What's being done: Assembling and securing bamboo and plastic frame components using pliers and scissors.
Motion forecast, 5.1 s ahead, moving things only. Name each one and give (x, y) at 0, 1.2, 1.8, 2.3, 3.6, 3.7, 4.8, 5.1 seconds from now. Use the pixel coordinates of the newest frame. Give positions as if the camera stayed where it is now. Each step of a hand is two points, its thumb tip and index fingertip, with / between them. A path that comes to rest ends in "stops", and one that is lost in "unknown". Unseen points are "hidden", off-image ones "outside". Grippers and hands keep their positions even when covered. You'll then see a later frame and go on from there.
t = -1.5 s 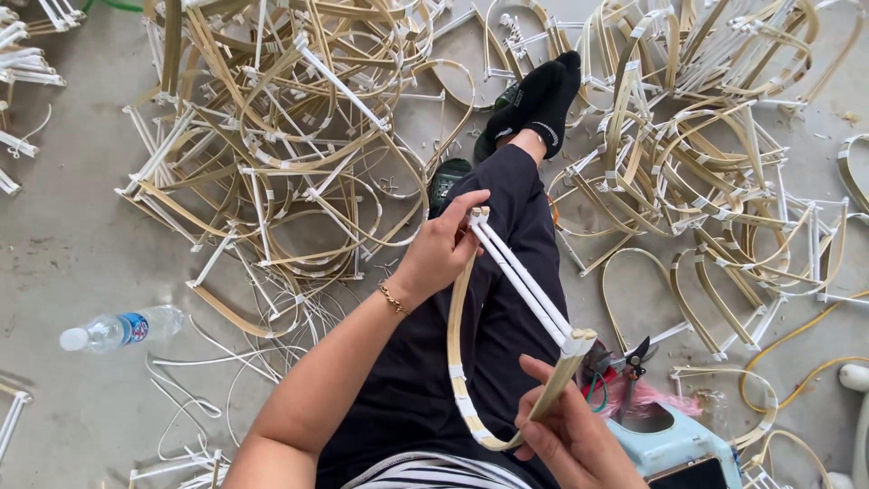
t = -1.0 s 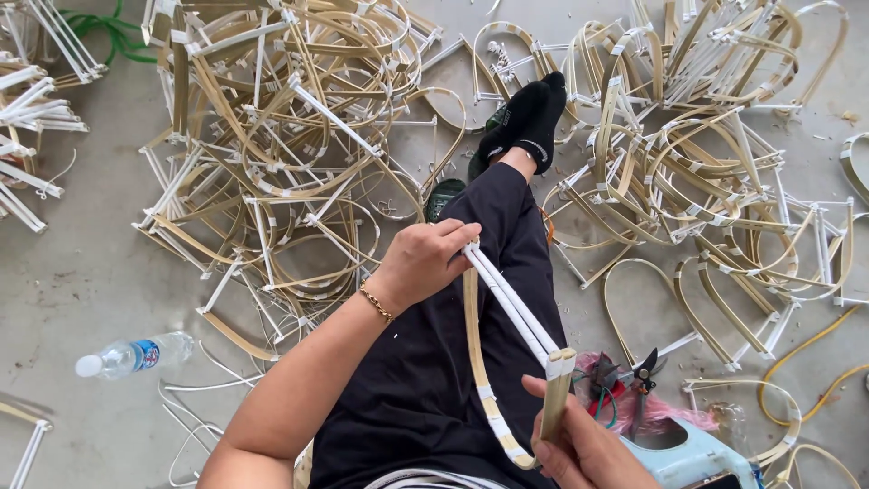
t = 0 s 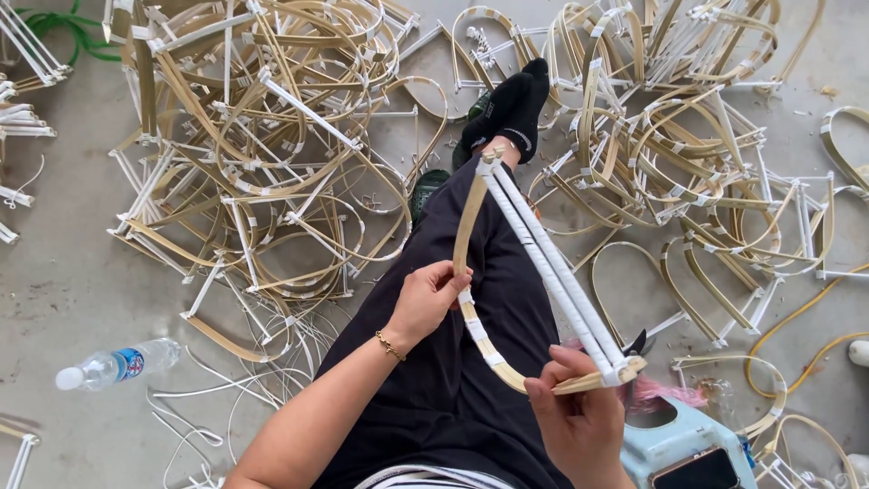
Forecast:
U-shaped bamboo frame with white crossbars: (530, 299) (600, 340) (518, 343) (509, 332) (543, 332) (540, 331) (608, 359) (593, 379)
small dark gray pliers: (596, 359) (596, 359) (596, 359) (584, 341) (592, 299) (532, 335) (568, 339) (549, 332)
left hand: (469, 278)/(473, 280) (528, 385)/(546, 344) (484, 349)/(494, 341) (486, 341)/(493, 339) (493, 361)/(509, 348) (493, 362)/(505, 354) (502, 330)/(520, 301) (511, 371)/(524, 355)
right hand: (536, 383)/(563, 351) (603, 320)/(595, 302) (572, 340)/(562, 333) (584, 354)/(591, 359) (556, 310)/(581, 291) (537, 318)/(578, 296) (566, 337)/(545, 331) (562, 326)/(572, 303)

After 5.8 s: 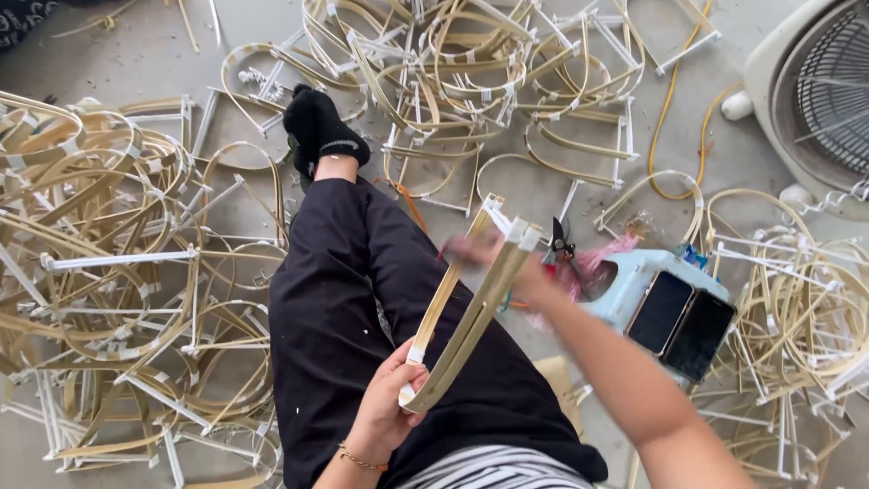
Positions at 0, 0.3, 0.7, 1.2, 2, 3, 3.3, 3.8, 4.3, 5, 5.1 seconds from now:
U-shaped bamboo frame with white crossbars: (468, 310) (453, 299) (462, 296) (458, 255) (430, 267) (403, 337) (159, 298) hidden hidden hidden hidden
U-shaped bamboo frame with white crossbars: hidden hidden hidden hidden hidden hidden hidden hidden hidden (435, 218) (431, 251)
small dark gray pliers: (455, 253) (448, 250) (474, 245) hidden hidden hidden hidden (504, 319) hidden hidden hidden
left hand: (424, 362)/(436, 329) (425, 360)/(440, 333) (415, 350)/(426, 330) (366, 292)/(351, 267) (353, 322)/(341, 287) (316, 298)/(326, 304) (109, 316)/(142, 302) (321, 286)/(278, 263) (326, 279)/(297, 262) (365, 270)/(325, 235) (400, 285)/(349, 232)
right hand: (454, 248)/(474, 213) (448, 247)/(446, 253) (489, 253)/(486, 237) (458, 351)/(458, 282) (478, 308)/(465, 284) (464, 397)/(447, 361) (465, 365)/(451, 327) (474, 256)/(472, 251) (435, 205)/(423, 184) (486, 236)/(473, 211) (496, 249)/(474, 223)

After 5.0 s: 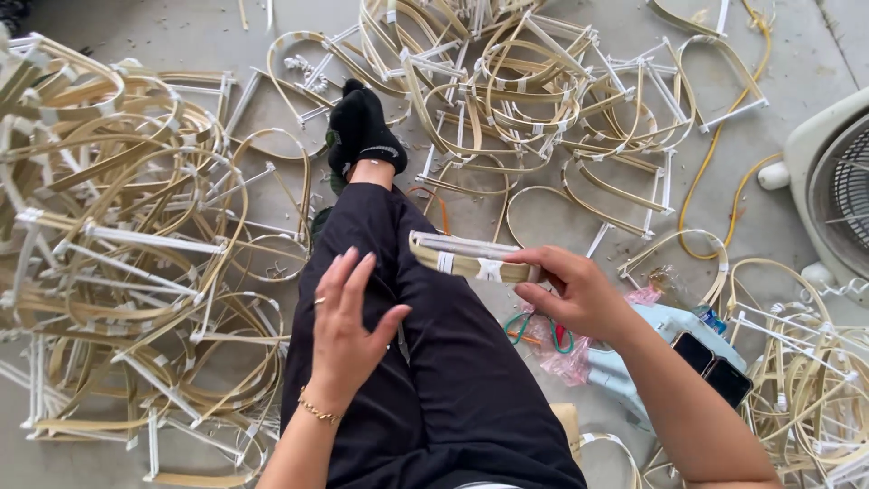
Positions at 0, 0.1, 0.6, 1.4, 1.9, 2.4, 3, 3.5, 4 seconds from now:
U-shaped bamboo frame with white crossbars: (472, 259) (468, 297) (474, 378) (410, 361) (430, 342) (398, 337) (389, 353) (421, 362) (433, 381)
left hand: (393, 301)/(360, 259) (433, 330)/(394, 268) (415, 354)/(411, 333) (418, 429)/(389, 442) (384, 391)/(368, 381) (363, 336)/(365, 318) (369, 344)/(383, 324) (338, 318)/(344, 299) (334, 349)/(359, 326)
right hand: (523, 289)/(513, 260) (537, 309)/(518, 277) (536, 373)/(522, 338) (492, 314)/(463, 313) (487, 333)/(487, 306) (475, 378)/(481, 361) (475, 397)/(486, 365) (495, 382)/(496, 333) (514, 350)/(498, 326)

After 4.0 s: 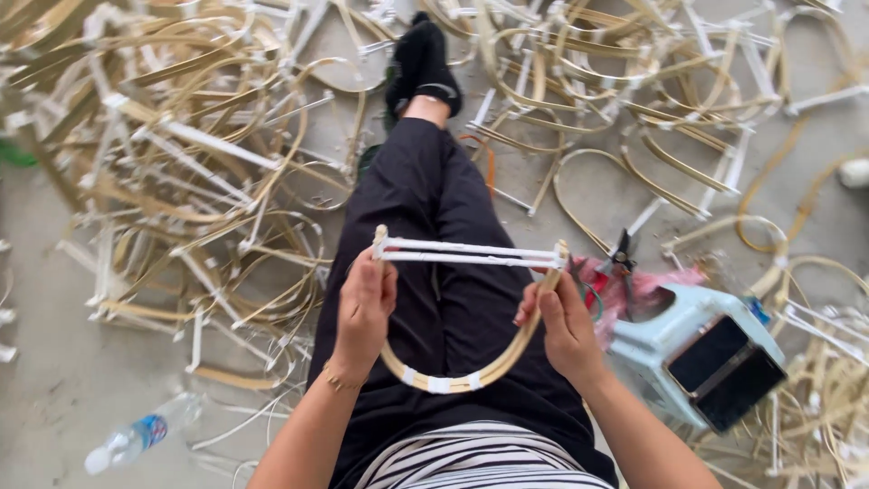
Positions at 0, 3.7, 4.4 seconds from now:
U-shaped bamboo frame with white crossbars: (464, 310) hidden (390, 370)
right hand: (548, 293)/(533, 269) (537, 364)/(542, 348) (548, 359)/(557, 334)

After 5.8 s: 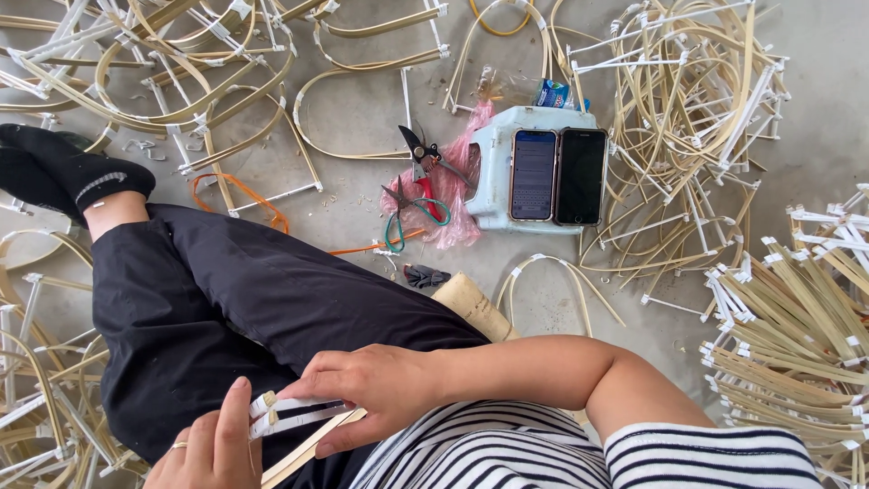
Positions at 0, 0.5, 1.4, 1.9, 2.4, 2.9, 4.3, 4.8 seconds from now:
U-shaped bamboo frame with white crossbars: (301, 435) (313, 431) (196, 462) (307, 392) (276, 444) (263, 438) outside outside
red-handled pruning shears: (421, 156) (421, 156) (421, 156) (421, 156) (421, 156) (460, 155) (362, 357) (347, 393)
left hand: (255, 404)/(234, 382) (255, 403)/(232, 382) (183, 368)/(208, 358) (219, 335)/(231, 327) (204, 365)/(218, 349) (260, 387)/(287, 365) (281, 419)/(301, 395) (276, 421)/(300, 403)
right hand: (327, 459)/(280, 402) (496, 263)/(513, 220) (370, 333)/(355, 292) (335, 412)/(316, 371) (400, 260)/(395, 250) (457, 186)/(492, 156) (409, 397)/(402, 372) (406, 419)/(337, 369)

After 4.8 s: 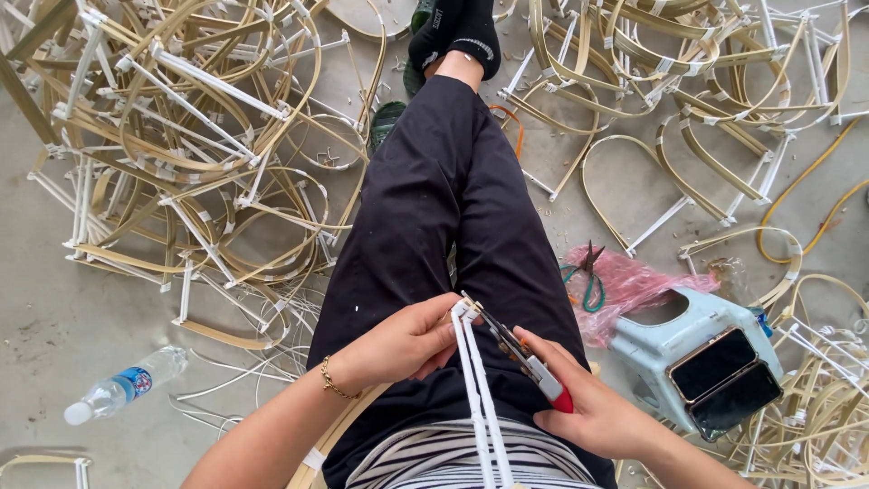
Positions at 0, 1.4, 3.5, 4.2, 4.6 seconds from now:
U-shaped bamboo frame with white crossbars: (428, 421) (413, 366) hidden (370, 308) (382, 314)
red-handled pruning shears: (527, 361) (547, 368) (575, 363) (560, 361) (544, 355)
left hand: (463, 322)/(481, 326) (462, 347)/(481, 338) unknown
right hand: (539, 422)/(516, 331) (531, 417)/(519, 364) (519, 402)/(499, 349) (519, 402)/(494, 354) (512, 394)/(491, 352)

